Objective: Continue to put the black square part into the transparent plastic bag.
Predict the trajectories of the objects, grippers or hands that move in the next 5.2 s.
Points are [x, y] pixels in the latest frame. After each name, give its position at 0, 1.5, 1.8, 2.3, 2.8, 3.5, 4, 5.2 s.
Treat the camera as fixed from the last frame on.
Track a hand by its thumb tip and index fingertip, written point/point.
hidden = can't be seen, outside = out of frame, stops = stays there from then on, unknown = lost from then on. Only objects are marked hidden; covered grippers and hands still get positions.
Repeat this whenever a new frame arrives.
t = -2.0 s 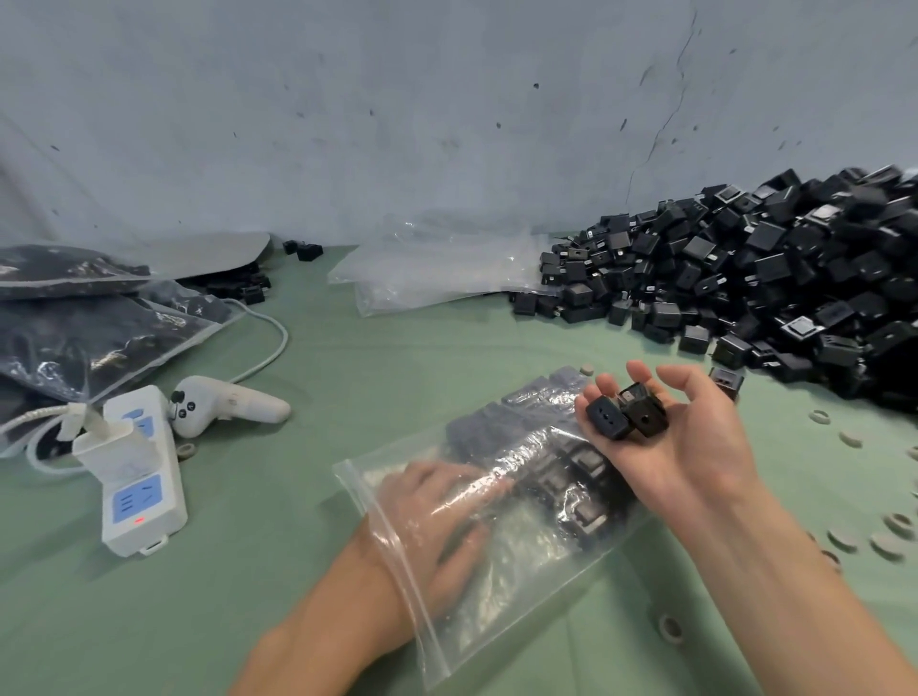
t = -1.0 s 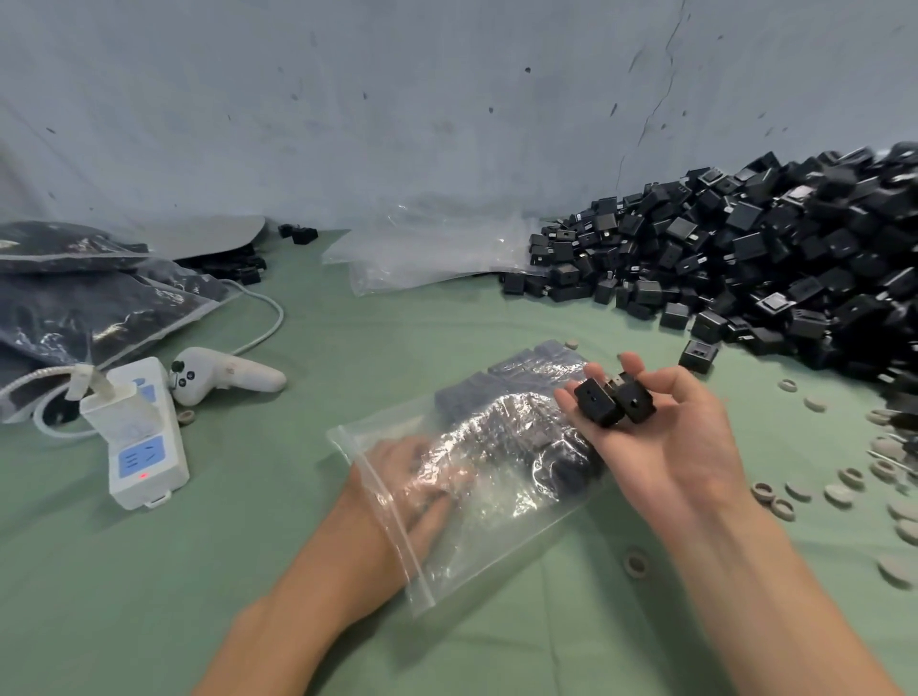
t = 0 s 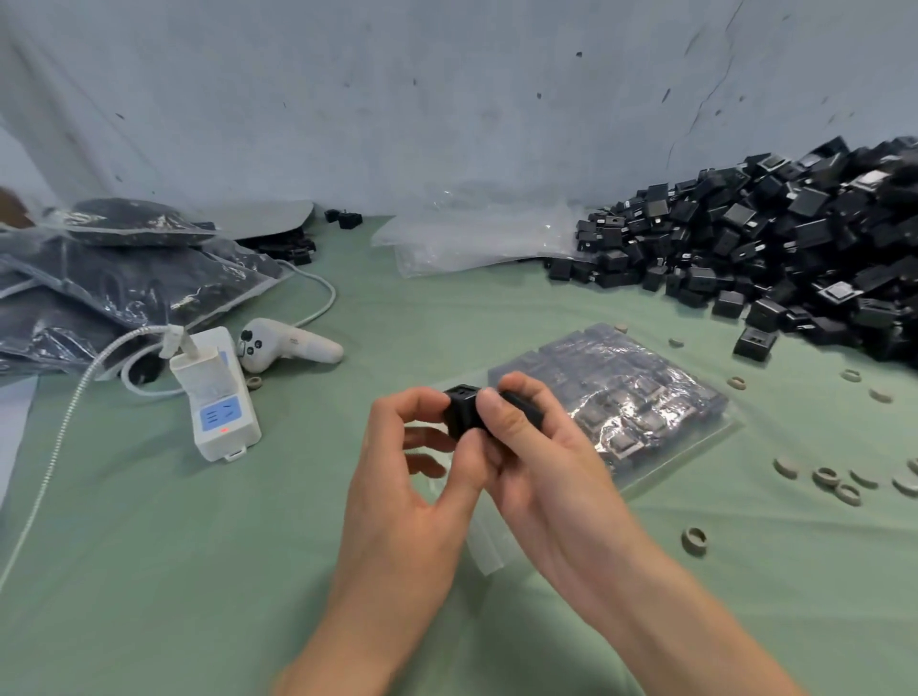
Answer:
clear zip bag of black chargers: [588, 423] [548, 427] [549, 423] [554, 423] [560, 418] [575, 421] [575, 421] [548, 424]
black square charger: [463, 410] [551, 411] hidden hidden hidden hidden hidden hidden
black square charger: [521, 410] [641, 366] [644, 357] [645, 340] [617, 338] [488, 401] [408, 422] [547, 477]
left hand: [485, 438]/[458, 406] [541, 487]/[531, 452] [560, 478]/[537, 444] [585, 442]/[550, 428] [467, 434]/[444, 454] [446, 424]/[441, 381] [414, 440]/[405, 431] [525, 499]/[541, 459]
right hand: [485, 402]/[488, 385] [613, 364]/[625, 357] [617, 355]/[625, 349] [618, 335]/[626, 334] [586, 356]/[605, 319] [469, 430]/[473, 365] [475, 439]/[486, 346] [661, 384]/[644, 315]

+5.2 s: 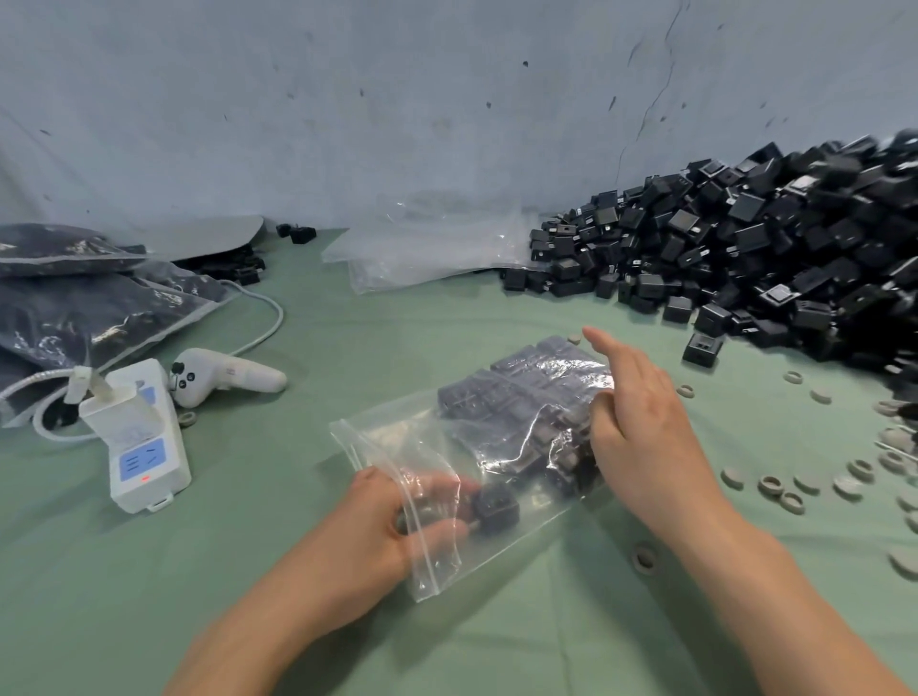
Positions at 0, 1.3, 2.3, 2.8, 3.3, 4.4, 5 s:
clear zip bag of black chargers: [488, 456] [478, 462] [487, 463] [490, 465] [492, 465] [495, 466] [457, 428]
black square charger: [493, 508] [534, 485] hidden hidden hidden [546, 488] hidden
left hand: [471, 533]/[487, 489] [522, 506]/[468, 504] [491, 453]/[474, 456] [481, 442]/[480, 436] [477, 459]/[481, 425] [411, 441]/[418, 483] [739, 360]/[711, 294]
right hand: [607, 402]/[588, 331] [580, 365]/[562, 324] [519, 406]/[520, 364] [507, 416]/[498, 380] [510, 408]/[494, 376] [656, 395]/[623, 386] [824, 376]/[791, 368]

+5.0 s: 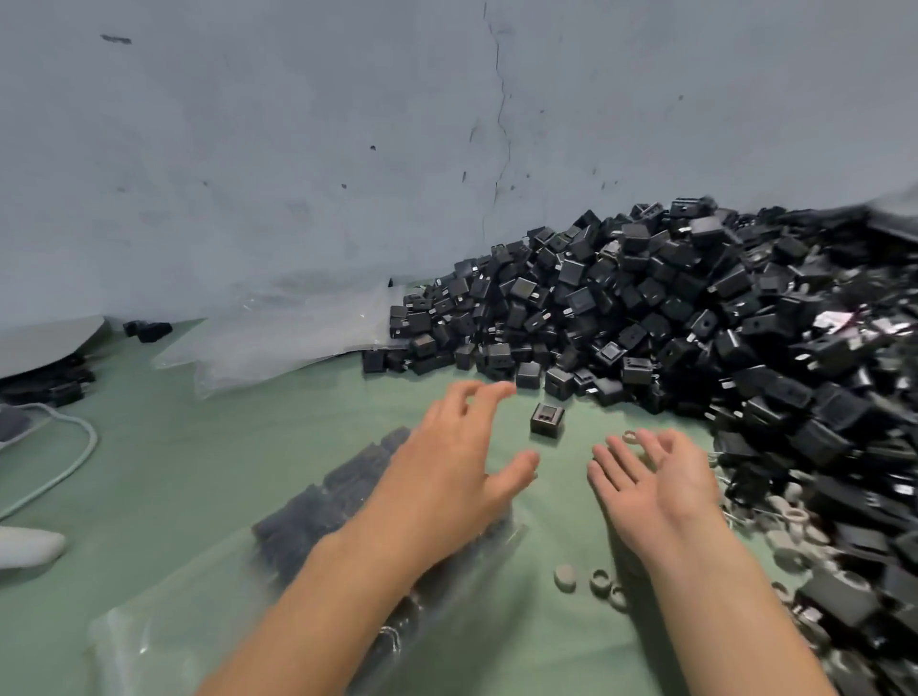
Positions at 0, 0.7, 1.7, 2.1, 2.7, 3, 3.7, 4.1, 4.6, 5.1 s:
clear zip bag of black chargers: [294, 574] [294, 574] [294, 574] [294, 574] [294, 574] [294, 574] [294, 574] [294, 574] [294, 574] [310, 613]
black square charger: hidden hidden hidden [410, 403] [238, 562] [263, 549] outside outside outside [108, 680]
black square charger: hidden hidden [598, 373] [459, 391] hidden hidden [370, 493] [398, 489] [379, 491] [398, 478]
black square charger: hidden hidden hidden [409, 462] hidden hidden [377, 577] [401, 564] [387, 566] [405, 554]
black square charger: hidden hidden hidden hidden hidden hidden [347, 537] [373, 531] [358, 535] [378, 523]
black square charger: hidden hidden hidden [462, 442] [377, 515] [328, 556] [398, 523] [424, 518] [405, 519] [425, 507]
left hand: [542, 451]/[516, 379] [605, 393]/[577, 367] [624, 377]/[608, 388] [423, 379]/[468, 377] [271, 529]/[290, 499] [274, 592]/[307, 482] [78, 672]/[56, 638] outside/[98, 686] [92, 676]/[114, 669] outside/[186, 674]
right hand: [645, 438]/[624, 429] [637, 424]/[621, 411] [652, 429]/[633, 419] [554, 391]/[531, 368] [288, 511]/[241, 520] [352, 502]/[274, 513] [380, 479]/[344, 478] [407, 474]/[375, 478] [382, 471]/[358, 470] [408, 460]/[376, 462]

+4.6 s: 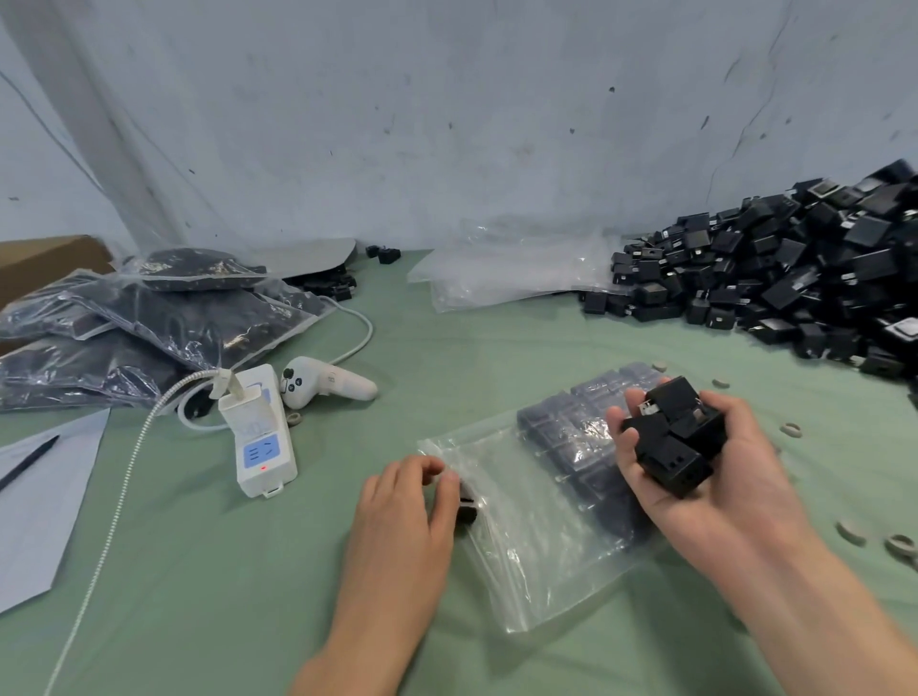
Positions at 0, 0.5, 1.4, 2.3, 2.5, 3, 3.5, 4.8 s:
black square charger: [462, 508] [473, 476] [503, 426] stops
black square charger: [673, 399] [698, 392] [695, 361] [600, 355] [540, 381] [419, 439] [452, 507] [519, 456]
black square charger: [674, 464] [698, 457] [690, 423] [628, 452] [588, 486] [612, 506] [695, 465] [695, 439]
black square charger: [645, 432] [669, 426] [667, 393] [589, 416] [543, 451] [564, 473] [653, 426] [659, 403]
black square charger: [700, 428] [725, 421] [720, 390] [631, 398] [581, 428] [589, 448] [703, 409] [707, 388]
left hand: [453, 472]/[453, 475] [477, 525]/[493, 497] [512, 474]/[516, 437] [426, 422]/[449, 415] [473, 419]/[485, 400] [432, 449]/[409, 429] [459, 527]/[457, 501] [514, 465]/[507, 436]
right hand: [685, 381]/[648, 379] [710, 377]/[675, 373] [707, 352]/[676, 341] [614, 340]/[579, 359] [555, 370]/[528, 398] [550, 392]/[521, 405] [676, 370]/[678, 385] [679, 351]/[680, 361]

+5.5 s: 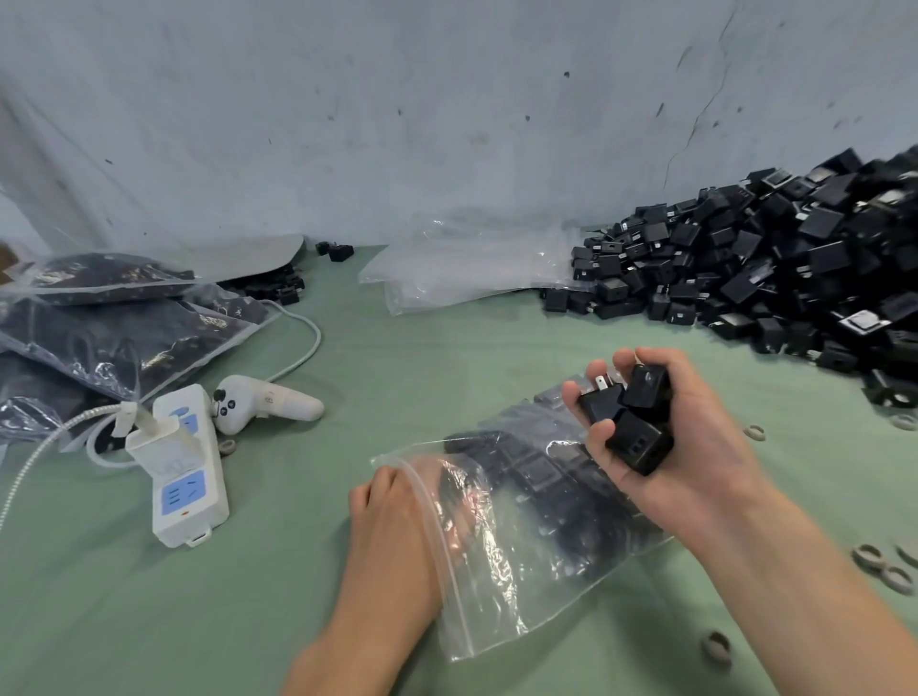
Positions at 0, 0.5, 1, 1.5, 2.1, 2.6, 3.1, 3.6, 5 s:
clear zip bag of black chargers: [524, 517] [524, 519] [579, 508] [579, 508] [522, 517] [524, 512] [522, 508] [520, 509] [561, 508]
black square charger: [638, 442] [605, 459] [527, 497] [399, 493] [456, 560] [471, 539] [487, 513] [497, 497] hidden
black square charger: [602, 403] [572, 420] [507, 439] [552, 473] [632, 461] [628, 466] [612, 470] [611, 457] [473, 567]
black square charger: [647, 389] [616, 406] [557, 432] [603, 456] [684, 445] [676, 441] [655, 437] [651, 424] hidden
left hand: [465, 496]/[460, 487] [412, 489]/[443, 491] [569, 542]/[544, 462] [404, 519]/[403, 491] [472, 599]/[469, 529] [484, 577]/[474, 515] [491, 540]/[473, 514] [500, 524]/[466, 506] [462, 539]/[499, 530]
right hand: [620, 348]/[617, 360] [589, 367]/[593, 380] [547, 375]/[542, 409] [578, 397]/[587, 424] [651, 403]/[657, 409] [644, 393]/[652, 410] [626, 386]/[633, 412] [620, 376]/[624, 399] [466, 499]/[449, 464]

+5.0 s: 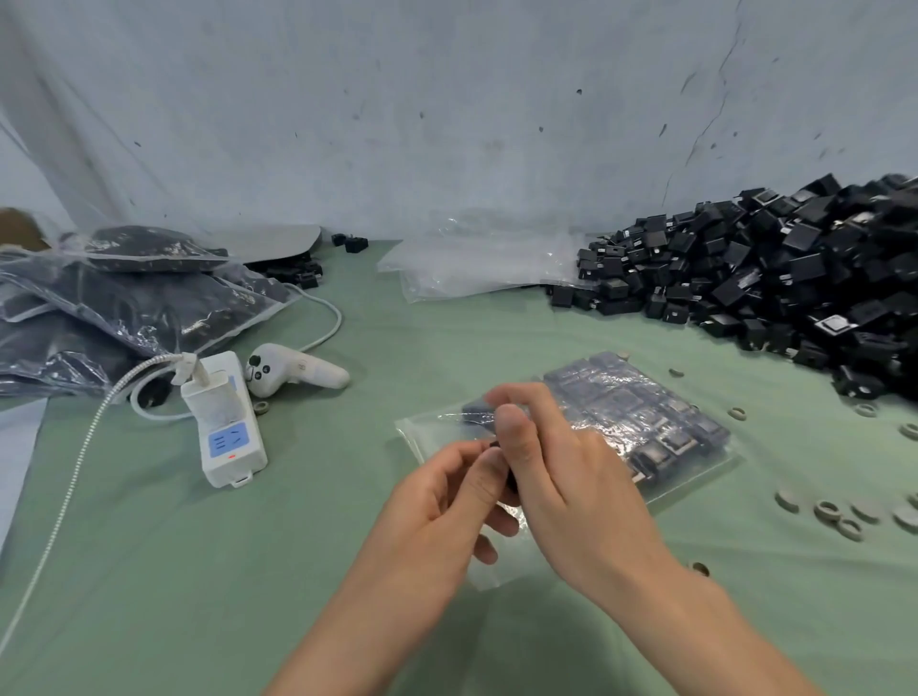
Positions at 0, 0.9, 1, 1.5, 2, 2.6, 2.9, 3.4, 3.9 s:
clear zip bag of black chargers: [581, 438] [532, 464] [531, 465] [537, 457] [544, 457] [540, 456] [541, 455] [541, 462] [586, 448]
black square charger: [508, 481] [488, 518] [492, 519] [493, 503] [511, 503] [521, 488] [531, 482] hidden hidden
black square charger: hidden hidden hidden hidden hidden hidden hidden [658, 434] [498, 455]
left hand: [502, 455]/[525, 461] [502, 529]/[473, 517] [497, 521]/[484, 501] [514, 520]/[511, 483] [516, 538]/[512, 466] [529, 504]/[495, 492] [544, 500]/[495, 506] [458, 476]/[456, 492] [517, 471]/[514, 431]
right hand: [512, 415]/[485, 406] [618, 358]/[592, 363] [623, 355]/[596, 360] [639, 342]/[613, 346] [655, 342]/[629, 348] [662, 348]/[635, 353] [660, 346]/[629, 357] [647, 422]/[626, 379] [505, 454]/[470, 397]

